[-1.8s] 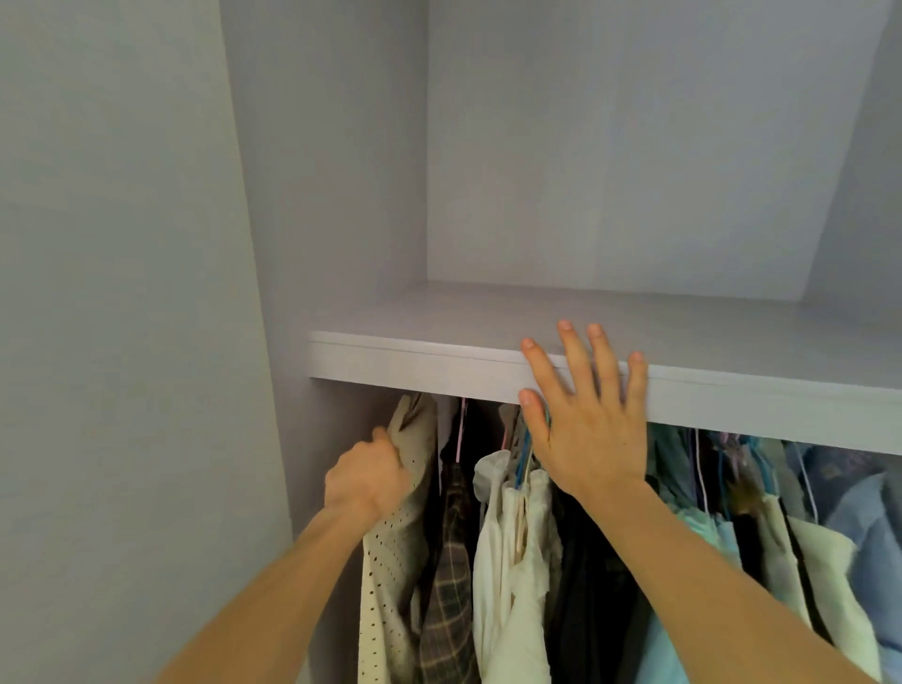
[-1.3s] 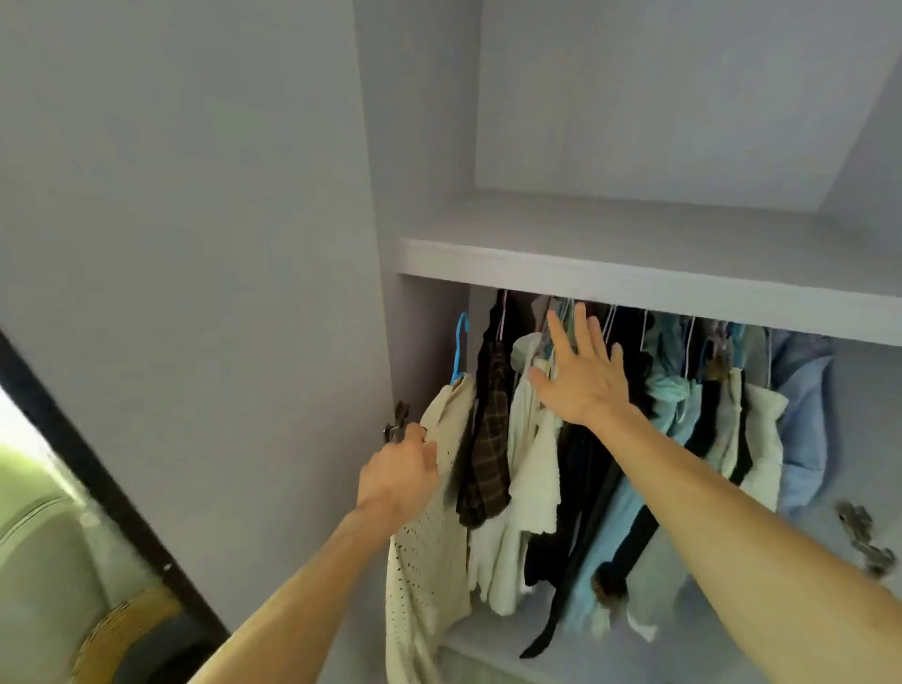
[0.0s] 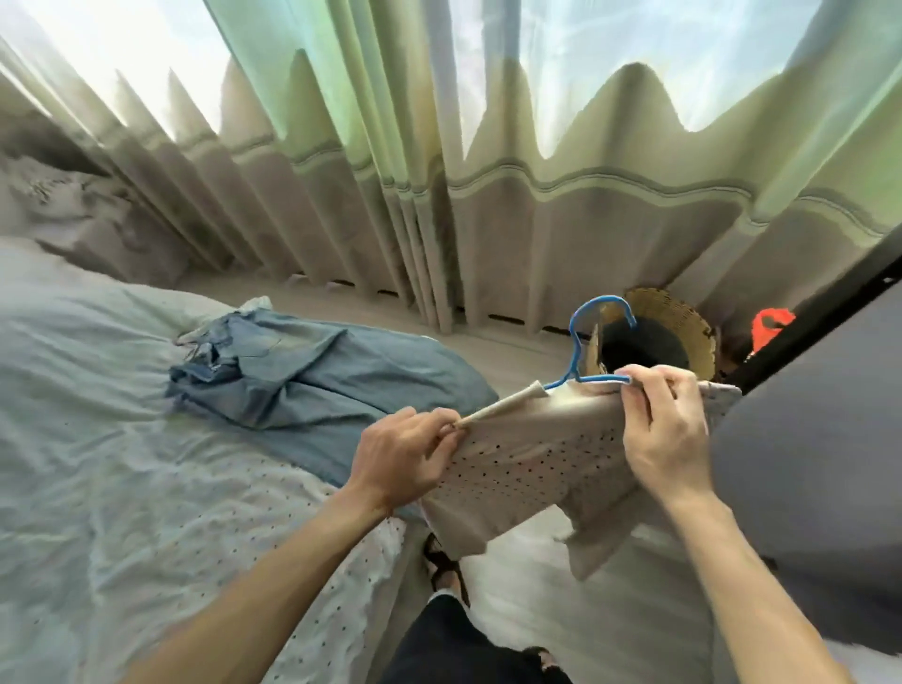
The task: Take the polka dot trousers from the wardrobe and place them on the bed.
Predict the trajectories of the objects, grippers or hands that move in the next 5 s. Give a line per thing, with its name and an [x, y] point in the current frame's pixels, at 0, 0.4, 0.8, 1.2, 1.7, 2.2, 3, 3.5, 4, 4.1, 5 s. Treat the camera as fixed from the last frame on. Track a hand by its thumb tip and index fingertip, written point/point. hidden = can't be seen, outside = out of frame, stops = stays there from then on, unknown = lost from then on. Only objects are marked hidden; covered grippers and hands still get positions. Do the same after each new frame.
polka dot trousers on blue hanger: [557, 458] [427, 375] [310, 348] [282, 337] [265, 318] [249, 336] [273, 366] [280, 373] [279, 373] [279, 373] [284, 365]
left hand: [460, 428]/[458, 426] [318, 352]/[316, 357] [203, 338]/[204, 348] [168, 309]/[164, 332] [122, 303]/[129, 316] [118, 338]/[122, 340] [172, 374]/[172, 370] [178, 374]/[172, 369] [227, 443]/[210, 452] [255, 466]/[244, 480] [343, 468]/[342, 469]
right hand: [630, 388]/[623, 377] [443, 236]/[427, 219] [301, 217]/[281, 206] [226, 221]/[210, 216] [234, 211]/[242, 217] [212, 243]/[217, 248] [241, 300]/[245, 302] [244, 304]/[245, 305] [280, 381]/[277, 373] [300, 408]/[304, 402] [358, 431]/[373, 438]

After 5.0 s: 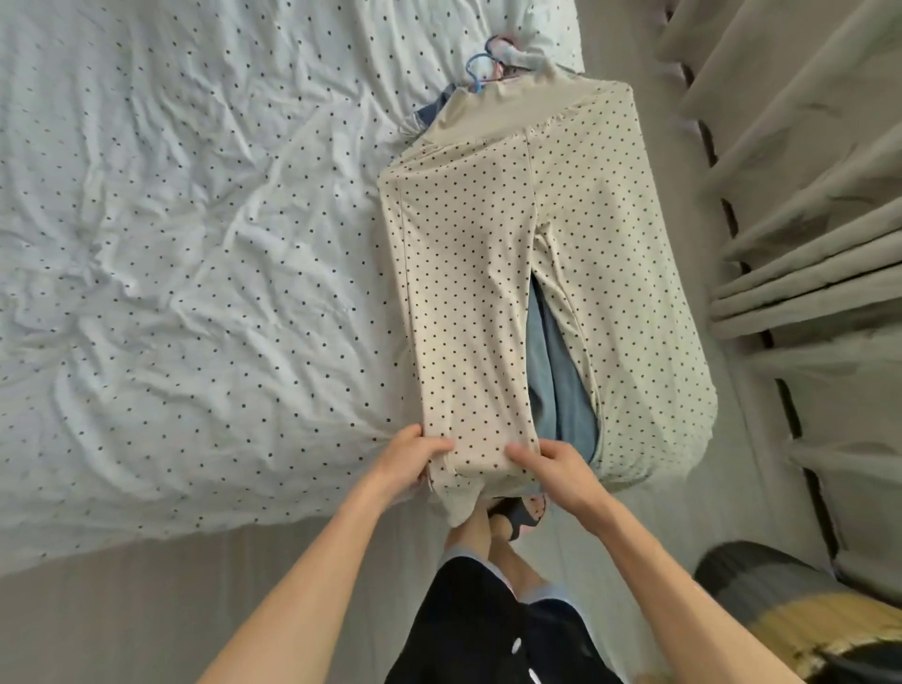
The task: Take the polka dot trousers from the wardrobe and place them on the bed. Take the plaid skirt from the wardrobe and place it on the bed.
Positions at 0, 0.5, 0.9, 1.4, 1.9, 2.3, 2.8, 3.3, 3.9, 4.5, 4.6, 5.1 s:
polka dot trousers on blue hanger: [536, 268] [538, 279] [601, 246] stops
left hand: [452, 445]/[451, 439] [481, 430]/[460, 400] [519, 421]/[529, 377] outside/[892, 660] unknown
right hand: [507, 445]/[511, 466] [566, 456]/[574, 443] [615, 494]/[630, 471] outside unknown

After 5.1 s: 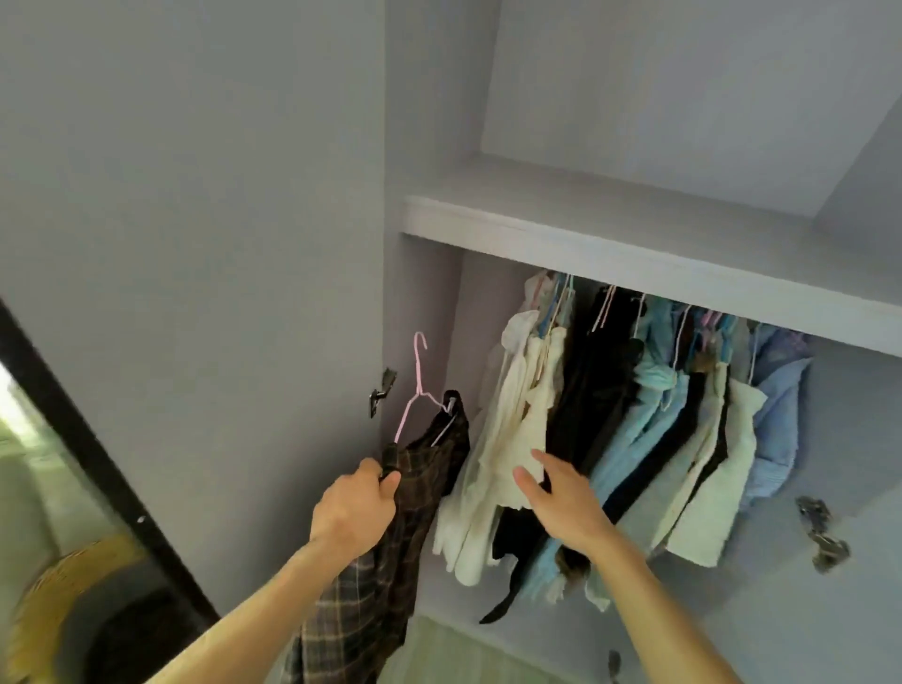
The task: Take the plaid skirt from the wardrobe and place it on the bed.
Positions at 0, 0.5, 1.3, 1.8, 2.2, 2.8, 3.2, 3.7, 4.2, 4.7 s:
plaid skirt on pink hanger: [378, 564] outside hidden hidden hidden hidden hidden hidden hidden hidden
left hand: [391, 467]/[378, 479] outside unknown
right hand: [516, 467]/[533, 448] [441, 604]/[435, 562] outside unknown

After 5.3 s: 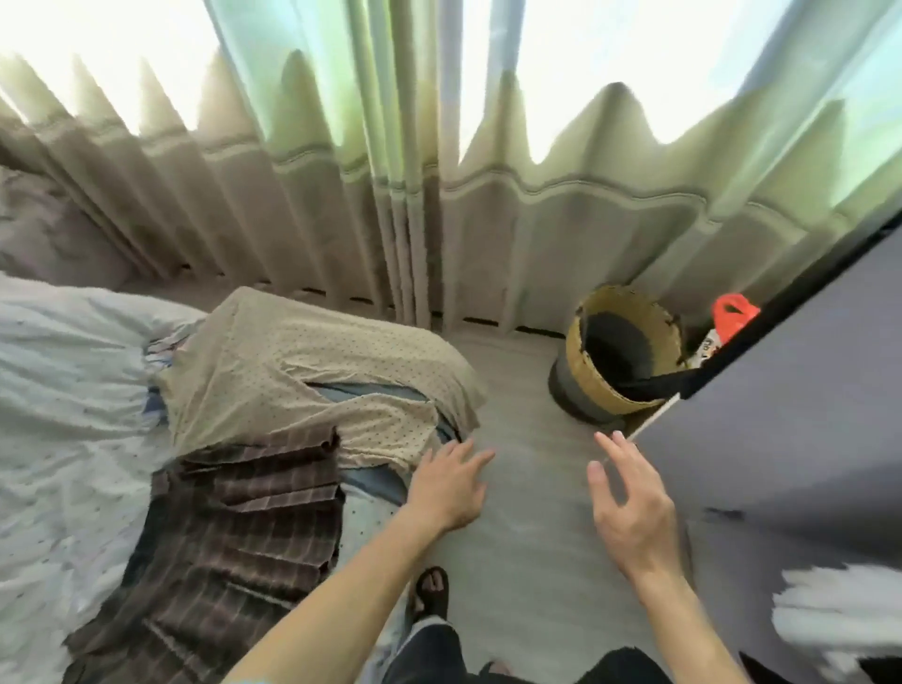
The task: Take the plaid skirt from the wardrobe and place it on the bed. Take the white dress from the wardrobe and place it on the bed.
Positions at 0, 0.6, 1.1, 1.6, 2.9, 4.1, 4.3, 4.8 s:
white ruffled dress on red hanger: hidden outside outside outside outside [591, 509] [534, 515] [414, 587]
left hand: [486, 482]/[492, 445] [901, 440]/outside outside outside outside [604, 540]/[589, 537] [508, 589]/[492, 594] outside
right hand: [591, 466]/[597, 433] outside unknown

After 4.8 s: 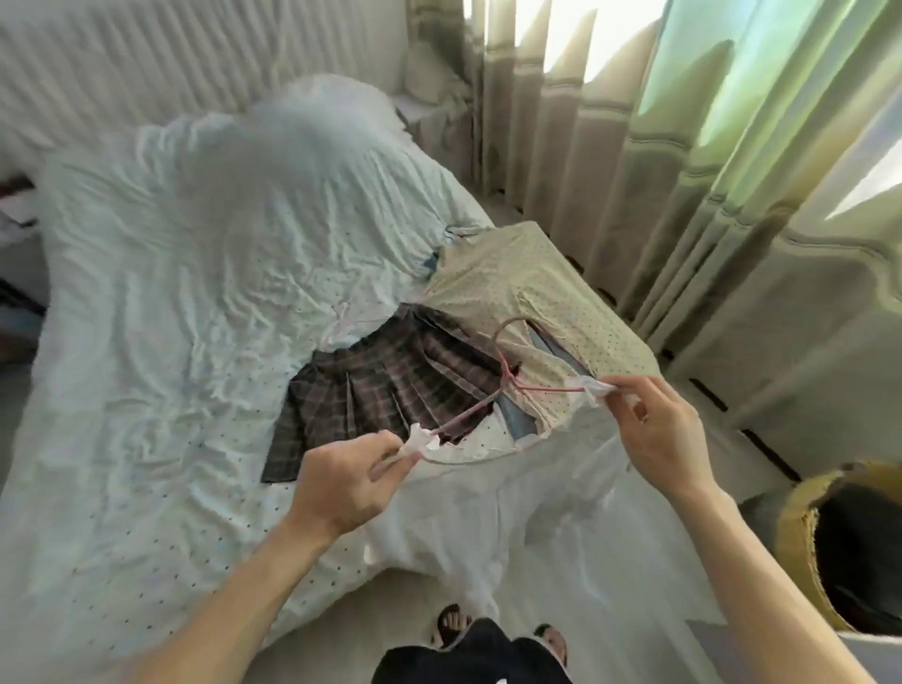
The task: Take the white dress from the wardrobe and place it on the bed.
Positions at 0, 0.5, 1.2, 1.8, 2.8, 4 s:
white ruffled dress on red hanger: [493, 501] [436, 437] [369, 353] [382, 383] [385, 401] [374, 359]
left hand: [414, 449]/[395, 462] [276, 360]/[251, 365] [230, 254]/[226, 265] [290, 325]/[293, 329] [311, 355]/[305, 362] [315, 315]/[312, 320]
right hand: [607, 395]/[604, 385] [486, 260]/[483, 257] [370, 206]/[372, 209] [389, 286]/[392, 288] [395, 325]/[398, 324] [387, 294]/[393, 297]

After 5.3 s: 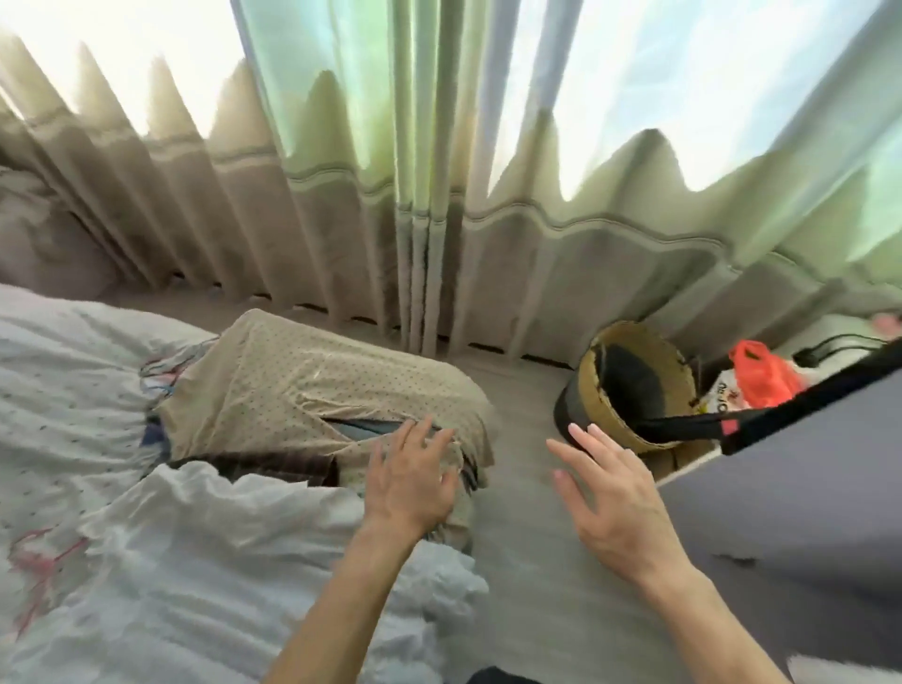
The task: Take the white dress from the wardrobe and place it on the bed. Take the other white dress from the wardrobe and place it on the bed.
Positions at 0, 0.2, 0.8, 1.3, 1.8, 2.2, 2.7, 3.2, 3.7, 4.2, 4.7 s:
white dress on blue hanger: hidden hidden outside outside outside outside outside outside outside [686, 584] [594, 558]
left hand: [456, 461]/[452, 419] [616, 449]/[616, 408] outside outside outside outside outside outside outside [723, 561]/[706, 557] [646, 592]/[634, 556]
right hand: [558, 476]/[548, 443] [736, 503]/[716, 470] outside unknown

